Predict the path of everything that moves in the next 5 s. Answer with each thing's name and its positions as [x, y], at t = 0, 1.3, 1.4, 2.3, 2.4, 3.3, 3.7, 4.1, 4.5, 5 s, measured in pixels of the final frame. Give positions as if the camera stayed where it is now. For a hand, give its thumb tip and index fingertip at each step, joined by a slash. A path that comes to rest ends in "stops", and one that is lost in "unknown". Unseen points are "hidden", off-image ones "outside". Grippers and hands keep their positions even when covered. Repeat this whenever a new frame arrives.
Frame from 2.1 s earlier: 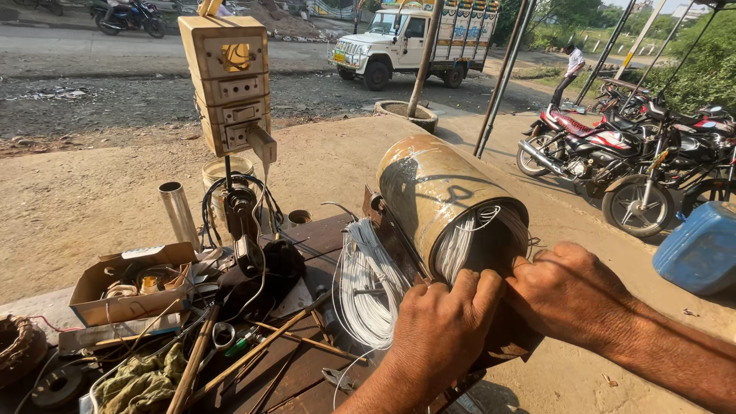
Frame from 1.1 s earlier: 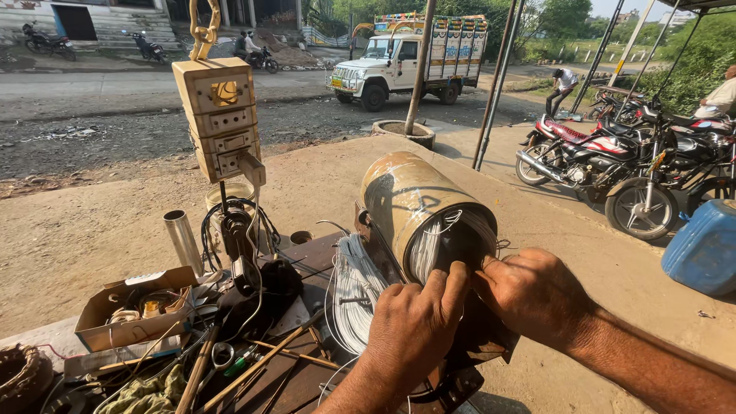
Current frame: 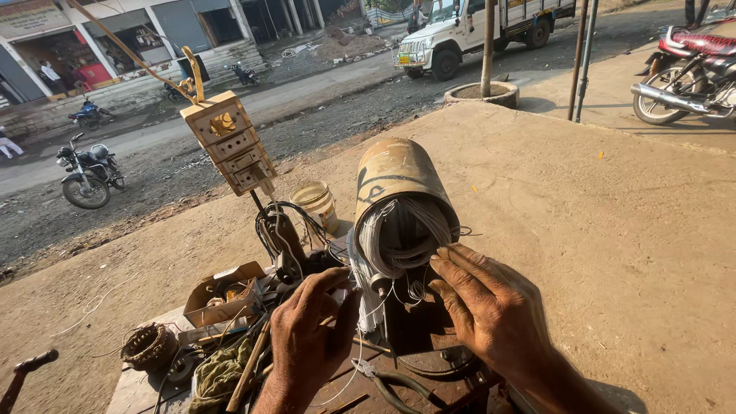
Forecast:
rusty metal swivel stand: [416, 324] [405, 331] [395, 325] [409, 276] [409, 276] [391, 329] [384, 328] stops
left hand: [357, 295]/[346, 273] [360, 272]/[365, 216] [344, 290]/[344, 227] [328, 308]/[304, 266] [361, 323]/[333, 276] [367, 283]/[359, 268] [375, 301]/[374, 262] [393, 285]/[395, 241] [419, 285]/[404, 261] [424, 290]/[411, 272]
right hand: [435, 288]/[436, 260] [411, 292]/[396, 236] [417, 335]/[409, 277] [646, 275]/[656, 269] [650, 285]/[657, 280] [398, 270]/[397, 226] [399, 302]/[397, 268] [404, 293]/[423, 260] [421, 296]/[435, 274] [434, 298]/[446, 275]

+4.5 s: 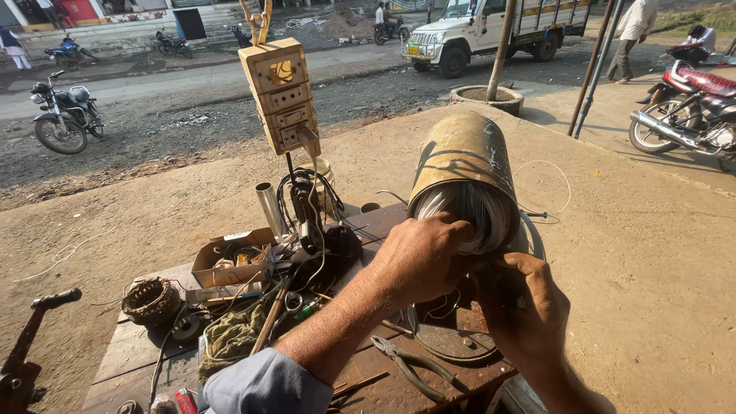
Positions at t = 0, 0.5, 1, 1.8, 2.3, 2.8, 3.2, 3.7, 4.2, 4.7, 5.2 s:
flat wooden stick: [303, 329] [303, 329] [303, 329] [312, 297] [361, 222] [407, 306] [632, 404] [594, 270] [620, 313] [591, 275] [606, 310]
left hand: [479, 268]/[463, 242] [485, 274]/[468, 254] [435, 280]/[424, 233] [296, 306]/[303, 301] [292, 298]/[288, 281] [455, 358]/[460, 319] [427, 286]/[408, 245] [450, 216]/[403, 180] [444, 251]/[399, 185] [431, 215]/[403, 184] [439, 231]/[404, 182]
right hand: [479, 279]/[501, 258] [492, 282]/[512, 261] [526, 349]/[552, 334] outside [541, 408]/[546, 384] [487, 397]/[482, 352] [710, 388]/[674, 352] [704, 323]/[638, 275] [638, 290]/[566, 248] [628, 252]/[525, 220] [654, 288]/[544, 246]

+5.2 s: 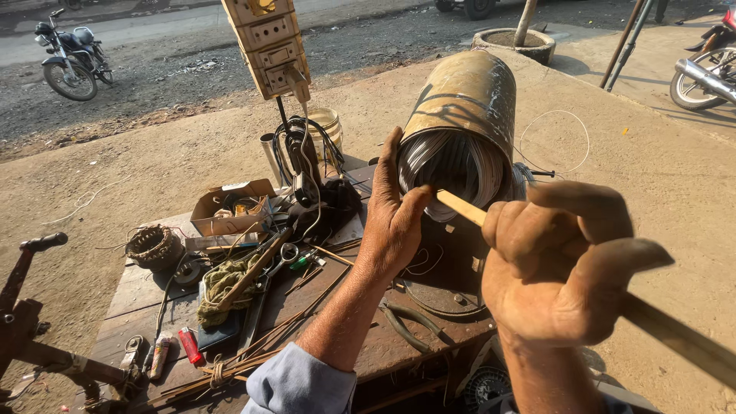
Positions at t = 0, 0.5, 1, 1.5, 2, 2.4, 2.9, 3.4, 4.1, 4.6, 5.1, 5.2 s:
flat wooden stick: [575, 276] [551, 278] [547, 257] [514, 291] [574, 282] [553, 267] [531, 279] [555, 271] [525, 255] [566, 264] [519, 297] [524, 295]
left hand: [428, 185]/[395, 131] [420, 180]/[395, 125] [425, 175]/[399, 126] [407, 189]/[394, 125] [424, 183]/[397, 122] [428, 186]/[391, 128] [422, 184]/[391, 129] [415, 186]/[392, 125] [422, 187]/[390, 128] [423, 175]/[394, 130] [422, 179]/[394, 129] [425, 183]/[393, 129]
right hand: [645, 253]/[531, 203] [718, 353]/[592, 275] [558, 222]/[502, 184] [565, 292]/[518, 238] [636, 288]/[554, 238] [552, 224]/[501, 193] [579, 272]/[528, 232] [630, 324]/[583, 294] [591, 295]/[530, 258] [656, 264]/[560, 237] [590, 388]/[570, 336] [594, 396]/[562, 345]

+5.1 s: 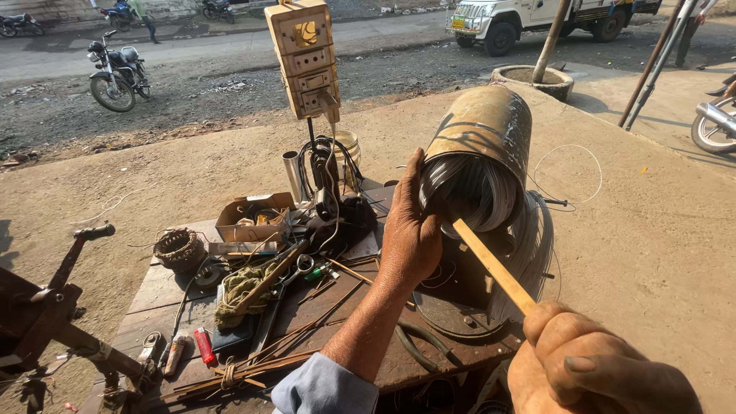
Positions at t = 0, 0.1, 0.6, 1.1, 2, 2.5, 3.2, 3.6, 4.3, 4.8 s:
flat wooden stick: [529, 308] [534, 307] [615, 302] [634, 293] [629, 319] [608, 306] [622, 314] [587, 312] [602, 309] [587, 310]
left hand: [440, 198]/[416, 152] [443, 203]/[415, 151] [452, 207]/[419, 160] [449, 193]/[419, 156] [450, 211]/[419, 153] [455, 206]/[418, 156] [442, 214]/[418, 156] [435, 210]/[416, 153] [446, 201]/[418, 158] [444, 201]/[415, 157]
right hand: [595, 396]/[577, 347] [598, 404]/[568, 355] [663, 302]/[587, 262] [640, 248]/[567, 232] [628, 269]/[564, 265] [622, 269]/[557, 263] [631, 264]/[569, 265] [711, 384]/[619, 347] [614, 268]/[554, 261] [673, 348]/[608, 314]

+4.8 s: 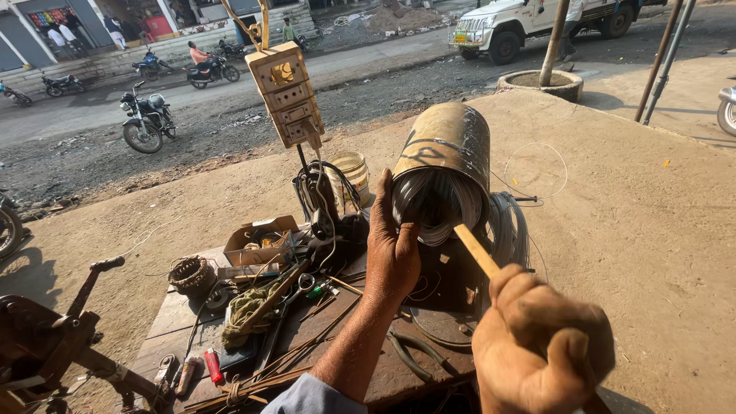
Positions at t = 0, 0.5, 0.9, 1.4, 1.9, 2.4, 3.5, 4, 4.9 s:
flat wooden stick: [517, 305] [518, 295] [521, 292] [514, 332] [533, 309] [511, 328] [516, 317] [509, 311] [492, 311]
right hand: [589, 334]/[539, 308] [524, 249]/[502, 220] [530, 232]/[481, 229] [569, 340]/[504, 290] [554, 262]/[498, 247] [577, 330]/[504, 305] [589, 316]/[511, 298] [522, 274]/[489, 258] [549, 317]/[487, 296]

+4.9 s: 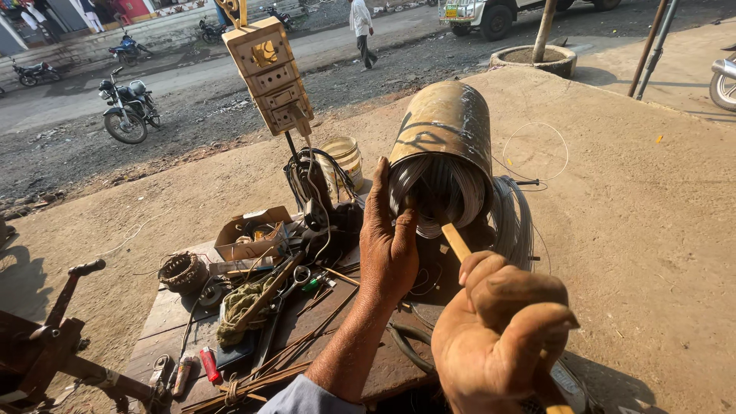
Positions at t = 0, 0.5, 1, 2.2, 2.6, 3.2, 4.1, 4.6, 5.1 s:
flat wooden stick: [500, 310] [513, 321] [496, 281] [523, 316] [483, 308] [486, 307] [547, 302] [564, 306] [559, 298]
left hand: [410, 204]/[382, 163] [409, 199]/[380, 159] [404, 197]/[381, 162] [416, 191]/[389, 143] [411, 191]/[387, 147] [415, 193]/[389, 146] [400, 227]/[369, 173] [416, 193]/[402, 129] [414, 184]/[399, 137]
right hand: [563, 317]/[495, 294] [539, 289]/[488, 270] [513, 229]/[480, 225] [560, 313]/[506, 275] [514, 321]/[466, 290] [521, 291]/[474, 277] [665, 345]/[558, 288] outside/[679, 315] outside/[667, 313]

